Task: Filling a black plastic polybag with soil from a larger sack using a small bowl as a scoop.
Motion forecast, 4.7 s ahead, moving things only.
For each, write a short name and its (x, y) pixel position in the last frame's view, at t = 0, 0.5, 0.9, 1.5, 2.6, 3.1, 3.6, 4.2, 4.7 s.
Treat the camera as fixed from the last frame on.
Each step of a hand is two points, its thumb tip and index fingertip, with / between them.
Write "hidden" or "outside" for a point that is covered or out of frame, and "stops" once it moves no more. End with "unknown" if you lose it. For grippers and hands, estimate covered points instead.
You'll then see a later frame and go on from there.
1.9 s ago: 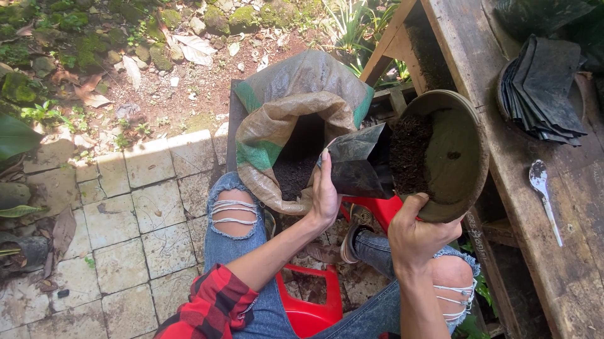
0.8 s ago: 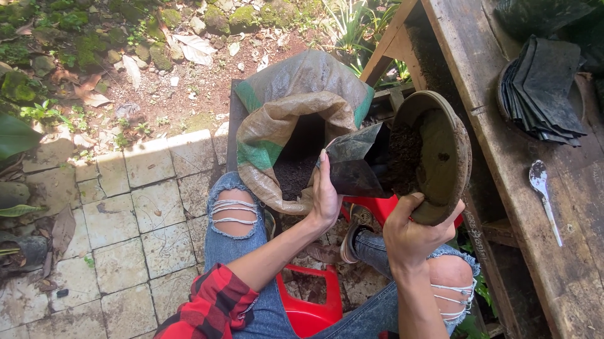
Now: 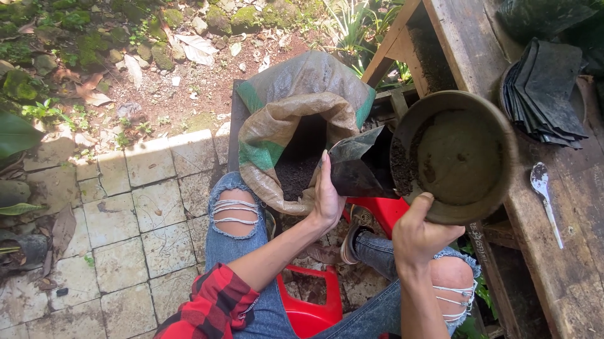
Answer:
round olive-brown bowl: (453, 157) (504, 165) (489, 159) (488, 164) (438, 159) (428, 160) (488, 169) (480, 153) (366, 155)
open black plastic polybag: (362, 164) (358, 168) (353, 158) (354, 168) (366, 166) (362, 165) (366, 171) (346, 155) (290, 130)
left hand: (323, 158)/(339, 148) (320, 148)/(353, 138) (310, 139)/(338, 129) (312, 146)/(340, 131) (318, 158)/(328, 138) (319, 157)/(332, 134) (324, 155)/(342, 137) (304, 136)/(327, 117) (240, 125)/(258, 95)
right hand: (428, 193)/(454, 189) (457, 194)/(489, 202) (444, 189)/(479, 198) (424, 196)/(466, 193) (417, 190)/(434, 182) (415, 190)/(433, 181) (428, 193)/(457, 191) (433, 185)/(466, 187) (379, 188)/(378, 172)

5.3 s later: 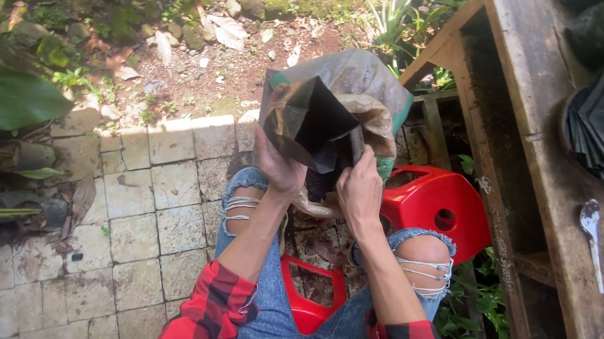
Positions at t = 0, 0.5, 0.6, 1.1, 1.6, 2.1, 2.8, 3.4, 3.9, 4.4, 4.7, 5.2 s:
round olive-brown bowl: (354, 149) (337, 140) (334, 144) (347, 158) (412, 168) (505, 174) (527, 184) (476, 176) (484, 178) (506, 179) (501, 178) (496, 177)
open black plastic polybag: (309, 122) (288, 115) (286, 114) (292, 115) (309, 121) (373, 150) (397, 172) (379, 158) (377, 148) (388, 160) (387, 168) (392, 168)
left hand: (252, 122)/(280, 85) (231, 121)/(254, 85) (229, 121)/(251, 85) (239, 120)/(258, 85) (250, 120)/(274, 85) (331, 133)/(357, 112) (363, 156)/(380, 147) (346, 150)/(360, 130) (333, 140)/(345, 118) (349, 149)/(360, 129) (349, 160)/(359, 144) (357, 156)/(375, 143)
right hand: (356, 172)/(363, 147) (340, 164)/(345, 156) (342, 166)/(346, 160) (359, 180)/(354, 176) (417, 203)/(419, 195) (478, 212)/(490, 213) (490, 218)/(499, 217) (454, 215)/(469, 208) (464, 215)/(486, 204) (479, 218)/(502, 212) (468, 220)/(492, 212) (462, 219)/(481, 208)

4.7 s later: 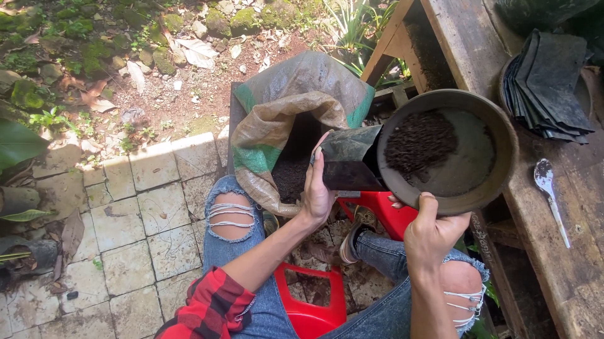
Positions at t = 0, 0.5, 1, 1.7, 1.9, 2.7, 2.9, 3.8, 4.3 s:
round olive-brown bowl: (448, 153) (442, 151) (440, 152) (440, 157) (449, 158) (431, 156) (432, 159) (417, 160) (402, 163)
left hand: (312, 157)/(320, 140) (315, 152)/(331, 137) (319, 153)/(334, 137) (317, 153)/(331, 136) (317, 156)/(330, 137) (308, 161)/(316, 140) (308, 160)/(317, 139) (314, 156)/(330, 145) (320, 158)/(344, 148)
right hand: (426, 197)/(445, 186) (420, 196)/(434, 184) (420, 197)/(432, 185) (415, 198)/(426, 188) (416, 199)/(427, 188) (420, 198)/(431, 186) (419, 201)/(431, 189) (418, 192)/(422, 190) (412, 195)/(423, 185)

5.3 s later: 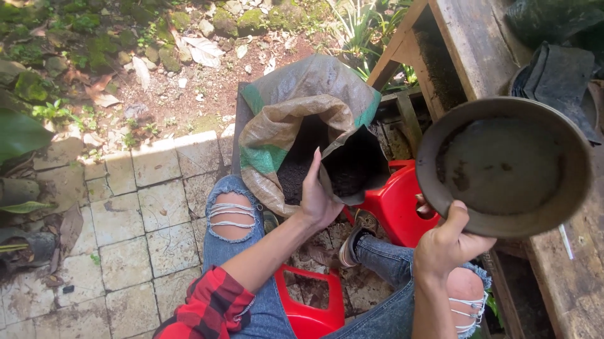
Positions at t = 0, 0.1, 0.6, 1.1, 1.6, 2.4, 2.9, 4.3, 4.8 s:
round olive-brown bowl: (503, 167) (484, 156) (359, 161) (318, 150) (316, 146) (319, 162) (361, 162) (492, 160) (453, 158)
open black plastic polybag: (355, 165) (346, 160) (295, 128) (273, 118) (255, 117) (264, 115) (270, 115) (364, 160) (358, 158)
left hand: (317, 149)/(358, 142) (301, 135)/(335, 122) (247, 127)/(284, 106) (223, 129)/(258, 104) (197, 121)/(230, 115) (211, 128)/(234, 95) (222, 124)/(251, 99) (325, 146)/(340, 129) (321, 153)/(332, 130)
right hand: (460, 202)/(482, 197) (453, 196)/(476, 189) (374, 190)/(372, 182) (325, 173)/(328, 156) (314, 167)/(321, 158) (330, 181)/(325, 175) (372, 192)/(372, 186) (455, 196)/(462, 183) (431, 196)/(435, 195)

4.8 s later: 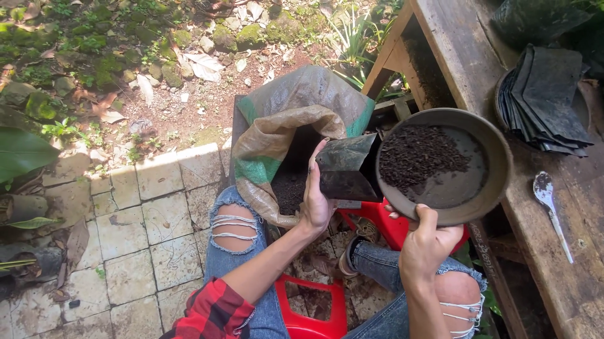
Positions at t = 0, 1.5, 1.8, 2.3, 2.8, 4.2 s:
right hand: (424, 206)/(427, 204) (426, 204)/(442, 194) (425, 203)/(440, 196) (426, 202)/(432, 196) (428, 204)/(414, 222) (428, 204)/(411, 222)

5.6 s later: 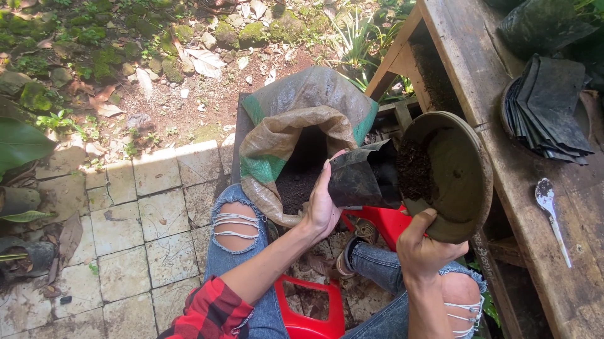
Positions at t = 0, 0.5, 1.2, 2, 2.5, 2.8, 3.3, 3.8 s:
round olive-brown bowl: (445, 177) (444, 178) (432, 181) (493, 194) (507, 179) (496, 174) (459, 163) (387, 169)
open black plastic polybag: (365, 176) (365, 177) (367, 178) (368, 182) (360, 190) (347, 174) (335, 156) (297, 135)
left hand: (325, 164)/(344, 151) (327, 164)/(346, 152) (328, 165)/(347, 156) (330, 164)/(357, 165) (324, 156)/(359, 151) (318, 154)/(345, 143) (303, 147)/(331, 152) (255, 132)/(285, 122)
right hand: (435, 209)/(428, 209) (434, 209)/(442, 197) (431, 212)/(451, 204) (455, 216)/(484, 212) (463, 211)/(491, 206) (457, 208)/(483, 201) (436, 194)/(453, 189) (391, 201)/(388, 188)

